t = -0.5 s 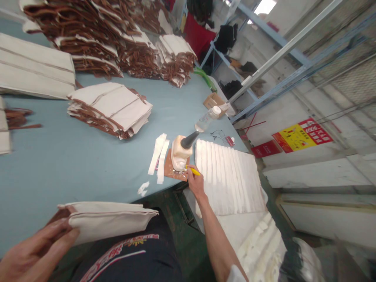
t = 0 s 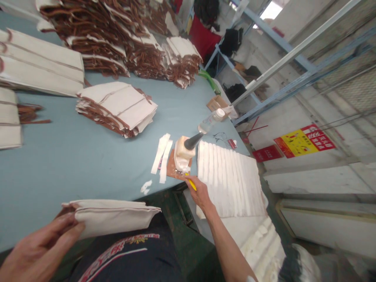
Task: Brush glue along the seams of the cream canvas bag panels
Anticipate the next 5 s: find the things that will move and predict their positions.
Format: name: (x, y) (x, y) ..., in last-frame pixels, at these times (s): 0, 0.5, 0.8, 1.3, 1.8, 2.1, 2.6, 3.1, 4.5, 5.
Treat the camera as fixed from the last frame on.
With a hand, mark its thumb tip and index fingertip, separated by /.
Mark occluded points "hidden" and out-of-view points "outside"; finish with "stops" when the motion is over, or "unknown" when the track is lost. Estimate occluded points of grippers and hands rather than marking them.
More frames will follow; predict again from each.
yellow-handled glue brush: (190, 182) (197, 184) (179, 190) (80, 263) (100, 234) (99, 225) (104, 211) (71, 228) (98, 244) (58, 267)
cream canvas bag panel with brown trim: hidden (110, 220) (89, 227) (38, 233) (45, 225) (50, 222) (74, 230) (51, 254) (17, 243) (27, 233)
right hand: (188, 182)/(185, 178) (200, 179)/(198, 180) (185, 182)/(179, 187) (76, 251)/(77, 259) (90, 221)/(97, 235) (96, 209)/(101, 225) (106, 196)/(101, 209) (60, 230)/(62, 226) (98, 222)/(95, 240) (39, 248)/(58, 265)

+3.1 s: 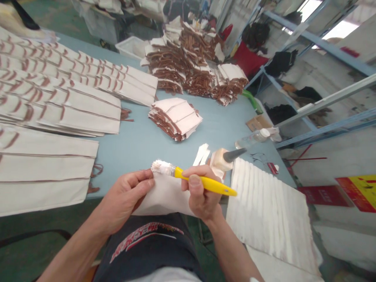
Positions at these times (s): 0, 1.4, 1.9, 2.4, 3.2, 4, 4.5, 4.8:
yellow-handled glue brush: (194, 179) (214, 190) (192, 195) (198, 191) (184, 171) (167, 161) (130, 184) (136, 168)
cream canvas bag panel with brown trim: (167, 194) (148, 183) (147, 181) (147, 179) (149, 189) (130, 182) (102, 191) (80, 177)
left hand: (161, 190)/(161, 181) (136, 208)/(140, 224) (136, 209)/(141, 220) (138, 207)/(143, 218) (134, 196)/(140, 208) (89, 192)/(117, 185) unknown
right hand: (194, 176)/(185, 178) (219, 177)/(206, 190) (190, 181)/(183, 197) (198, 175)/(191, 192) (181, 174)/(176, 166) (162, 159)/(161, 156) (123, 193)/(126, 182) (134, 172)/(139, 165)

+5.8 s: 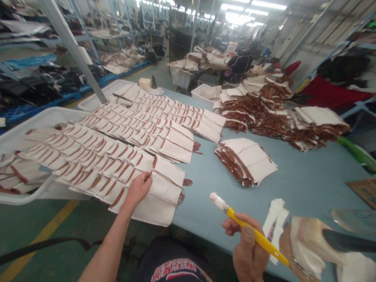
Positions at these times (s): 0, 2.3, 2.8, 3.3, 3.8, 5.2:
yellow-handled glue brush: (247, 227) outside (271, 200) (312, 227) (328, 261) outside
cream canvas bag panel with brown trim: (159, 192) (154, 185) stops
cream canvas bag panel with brown trim: (248, 157) (257, 191) (257, 230) (251, 228) (259, 236) (270, 248)
left hand: (155, 177)/(152, 176) (254, 188)/(252, 192) (242, 243)/(249, 257) (208, 231)/(227, 214) (240, 225)/(242, 225) outside
right hand: (247, 226)/(234, 218) outside (268, 198)/(257, 194) (301, 221)/(284, 220) (313, 250)/(296, 247) outside

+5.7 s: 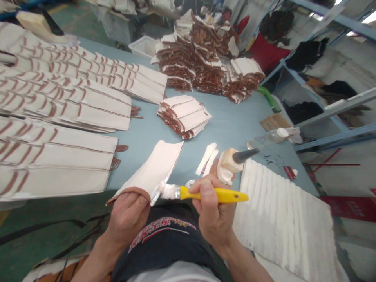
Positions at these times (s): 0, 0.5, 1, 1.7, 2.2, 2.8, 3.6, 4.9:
yellow-handled glue brush: (203, 194) (183, 179) (187, 158) (193, 136) (189, 146) (172, 169) (186, 128) (181, 166)
cream canvas bag panel with brown trim: (152, 172) (169, 172) (169, 172) (162, 165) (155, 165) (154, 164) (150, 166) (155, 186)
left hand: (140, 197)/(150, 205) (152, 188)/(154, 203) (162, 171)/(160, 174) (151, 157)/(154, 155) (144, 160)/(147, 153) (149, 165)/(153, 153) (127, 164)/(137, 163) (143, 181)/(148, 182)
right hand: (200, 184)/(187, 198) (194, 156)/(187, 173) (205, 141)/(197, 154) (211, 123)/(189, 139) (199, 142)/(181, 147) (156, 176)/(150, 176) (187, 123)/(176, 124) (199, 159)/(177, 169)

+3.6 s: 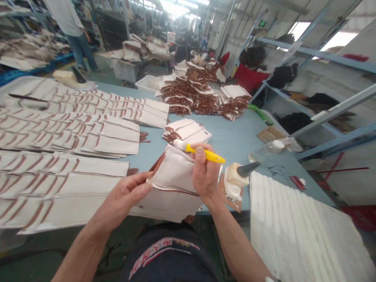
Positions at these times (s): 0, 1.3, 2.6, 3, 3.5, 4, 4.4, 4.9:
yellow-handled glue brush: (199, 152) (199, 183) (189, 173) (191, 168) (203, 163) (198, 176) (193, 185) (202, 180)
cream canvas bag panel with brown trim: (173, 185) (175, 203) (171, 201) (171, 193) (174, 198) (176, 212) (172, 219) (175, 217)
left hand: (156, 184)/(160, 183) (165, 199)/(169, 200) (160, 199)/(164, 190) (165, 187)/(167, 182) (164, 196)/(169, 191) (169, 211)/(174, 187) (162, 218)/(171, 189) (161, 216)/(169, 190)
right hand: (199, 149)/(190, 149) (213, 175)/(195, 185) (205, 162)/(190, 173) (188, 169)/(182, 166) (210, 158)/(198, 162) (205, 169)/(193, 176) (195, 183)/(187, 185) (195, 177)/(185, 178)

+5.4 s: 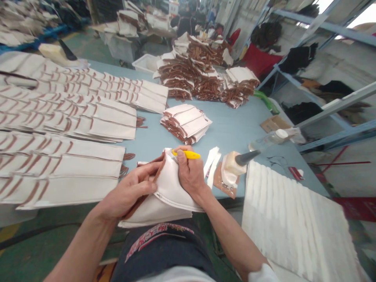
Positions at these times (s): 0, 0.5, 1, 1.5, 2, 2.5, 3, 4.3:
yellow-handled glue brush: (183, 154) (192, 144) (178, 163) (191, 165) (189, 157) (191, 165) (195, 174) (188, 160)
cream canvas bag panel with brown trim: (166, 192) (166, 177) (163, 195) (164, 187) (163, 180) (165, 180) (164, 187) (157, 186)
left hand: (163, 187)/(173, 168) (160, 188)/(166, 186) (152, 183)/(160, 185) (147, 181)/(156, 180) (151, 170)/(155, 169) (162, 177)/(160, 172) (159, 181)/(158, 173) (136, 183)/(143, 182)
right hand: (180, 149)/(175, 153) (191, 139)/(185, 142) (186, 148)/(179, 164) (189, 165)/(179, 172) (198, 148)/(186, 162) (189, 166)/(181, 167) (186, 172)/(179, 175) (198, 147)/(185, 161)

